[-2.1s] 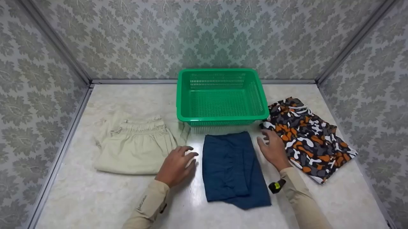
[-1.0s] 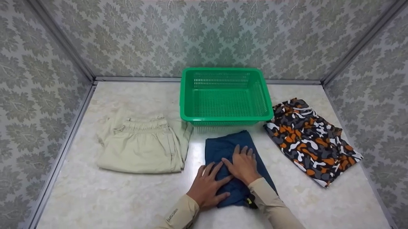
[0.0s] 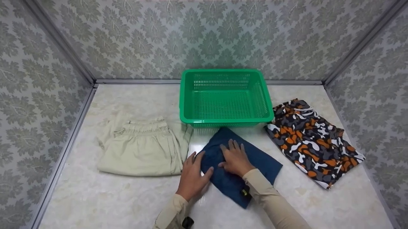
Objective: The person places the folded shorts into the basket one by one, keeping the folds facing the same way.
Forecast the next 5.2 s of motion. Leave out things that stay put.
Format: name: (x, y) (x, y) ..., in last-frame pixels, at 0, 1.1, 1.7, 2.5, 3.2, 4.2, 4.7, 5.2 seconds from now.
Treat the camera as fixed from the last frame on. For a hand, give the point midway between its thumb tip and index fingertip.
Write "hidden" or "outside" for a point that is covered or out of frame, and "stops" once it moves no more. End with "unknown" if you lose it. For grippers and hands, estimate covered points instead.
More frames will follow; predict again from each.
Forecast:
dark blue shorts: (237, 165) (228, 158) (229, 158) (228, 158) (226, 159) (232, 153) (229, 106) (225, 94)
left hand: (205, 158) (199, 150) (202, 151) (201, 151) (206, 149) (211, 147) (209, 100) (210, 89)
right hand: (217, 153) (211, 157) (256, 143) (247, 146) (243, 147) (250, 137) (250, 95) (244, 83)

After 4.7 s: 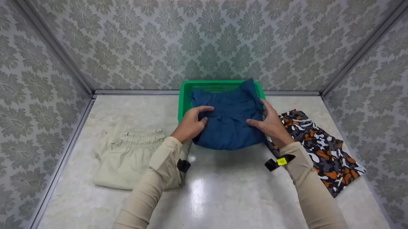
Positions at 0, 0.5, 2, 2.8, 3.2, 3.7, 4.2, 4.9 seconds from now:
dark blue shorts: (228, 118) (224, 105) (221, 114) stops
beige shorts: (140, 159) (140, 159) (140, 159) (140, 159) (140, 159) (141, 159) (142, 162) (151, 170)
left hand: (207, 112) (209, 100) (211, 122) (201, 134) (179, 169) (176, 158) (179, 163) (188, 173)
right hand: (248, 107) (243, 95) (220, 126) (239, 114) (247, 144) (238, 161) (233, 159) (229, 163)

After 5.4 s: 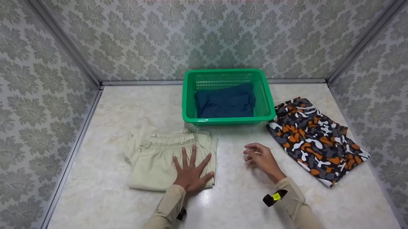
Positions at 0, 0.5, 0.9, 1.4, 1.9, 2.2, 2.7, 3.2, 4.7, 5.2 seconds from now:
beige shorts: (172, 160) (193, 161) (200, 161) (210, 160) (215, 160) (217, 160) (219, 160) (227, 163) (230, 163) (231, 163)
left hand: (208, 162) (229, 163) unknown
right hand: (242, 147) (246, 148) (251, 148) (248, 148) (235, 149) (237, 149) (242, 153) (251, 155) (250, 152) (254, 153)

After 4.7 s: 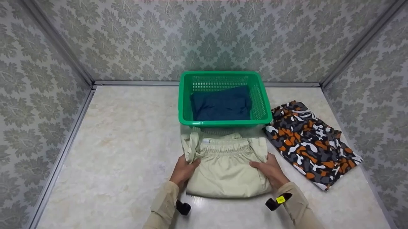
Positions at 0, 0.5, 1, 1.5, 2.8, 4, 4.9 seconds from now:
beige shorts: (226, 166) (227, 167) (230, 158) (231, 119) (224, 103) stops
left hand: (195, 153) (192, 154) (189, 141) (192, 106) (191, 92) (211, 111) (214, 106)
right hand: (246, 155) (251, 156) (259, 146) (258, 108) (245, 89) (226, 108) (258, 91)

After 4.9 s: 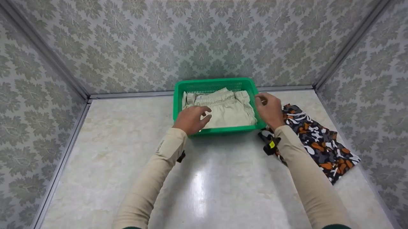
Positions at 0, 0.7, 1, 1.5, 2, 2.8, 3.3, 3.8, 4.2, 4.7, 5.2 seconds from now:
orange camouflage shorts: (310, 143) (309, 147) (309, 147) (307, 153) (302, 159) (289, 170) (275, 173) (259, 174) (250, 174) (242, 173) (239, 175)
left hand: (208, 114) (203, 170) (202, 171) (212, 175) (211, 179) (213, 179) (214, 172) (210, 167) (201, 168) (204, 175) (198, 168)
right hand: (251, 97) (259, 126) (256, 129) (253, 140) (248, 152) (236, 172) (224, 183) (210, 192) (203, 197) (199, 201) (203, 192)

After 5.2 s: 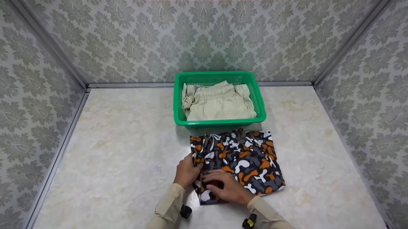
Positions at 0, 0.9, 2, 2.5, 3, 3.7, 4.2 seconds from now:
orange camouflage shorts: (237, 166) (226, 167) (228, 168) (227, 170) (227, 171) (224, 124) (222, 99)
left hand: (197, 158) (180, 155) (192, 163) (188, 165) (183, 162) (179, 105) (188, 91)
right hand: (202, 182) (259, 147) (249, 154) (250, 156) (253, 154) (252, 113) (247, 86)

